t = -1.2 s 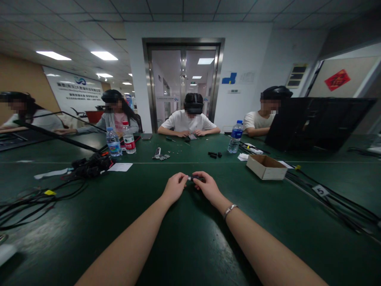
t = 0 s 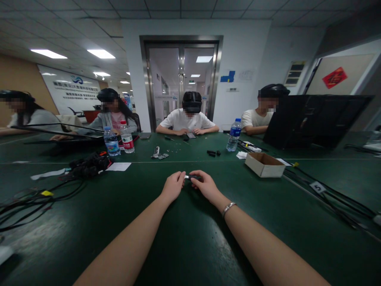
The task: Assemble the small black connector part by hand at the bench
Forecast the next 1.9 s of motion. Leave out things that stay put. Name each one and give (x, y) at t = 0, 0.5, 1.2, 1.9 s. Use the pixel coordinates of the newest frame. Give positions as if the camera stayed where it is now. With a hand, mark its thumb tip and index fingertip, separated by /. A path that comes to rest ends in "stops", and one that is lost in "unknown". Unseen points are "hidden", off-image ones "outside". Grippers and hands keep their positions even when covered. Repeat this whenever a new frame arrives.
left hand: (185, 173)/(186, 181) (184, 171)/(184, 183) (186, 175)/(188, 172) (189, 174)/(189, 174)
right hand: (192, 180)/(190, 175) (190, 183)/(189, 176) (191, 177)/(191, 175) (184, 182)/(188, 181)

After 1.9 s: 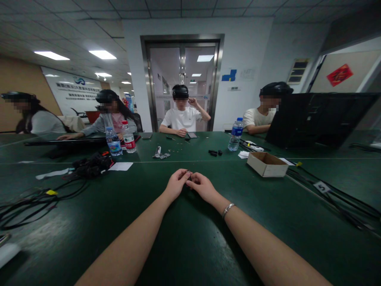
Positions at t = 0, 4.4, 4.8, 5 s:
small black connector body: (192, 178) hidden (201, 185) (205, 187)
left hand: (191, 174)/(190, 173) (119, 244)/(139, 230) (199, 191)/(203, 180) (199, 191)/(201, 185)
right hand: (186, 182)/(190, 181) (287, 242)/(285, 236) (199, 188)/(203, 184) (202, 190)/(204, 185)

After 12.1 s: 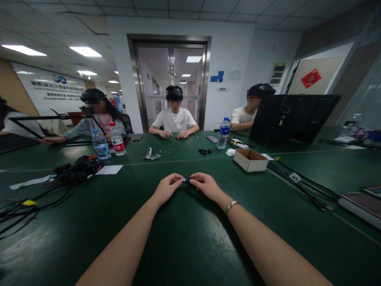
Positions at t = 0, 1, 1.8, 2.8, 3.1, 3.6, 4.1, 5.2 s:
left hand: (182, 181)/(183, 180) (183, 183)/(183, 180) (184, 182)/(183, 178) (183, 179)/(183, 186) (185, 184)/(183, 180) (184, 180)/(182, 188) (184, 184)/(183, 180) (182, 182)/(181, 181)

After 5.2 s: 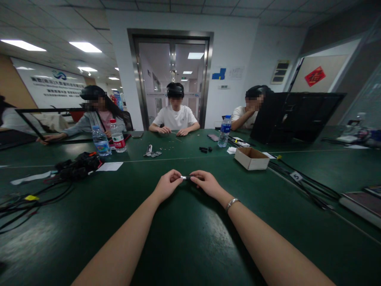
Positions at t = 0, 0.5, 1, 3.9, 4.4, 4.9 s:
small black connector body: (190, 179) (190, 178) (190, 178) hidden (201, 181) (199, 180)

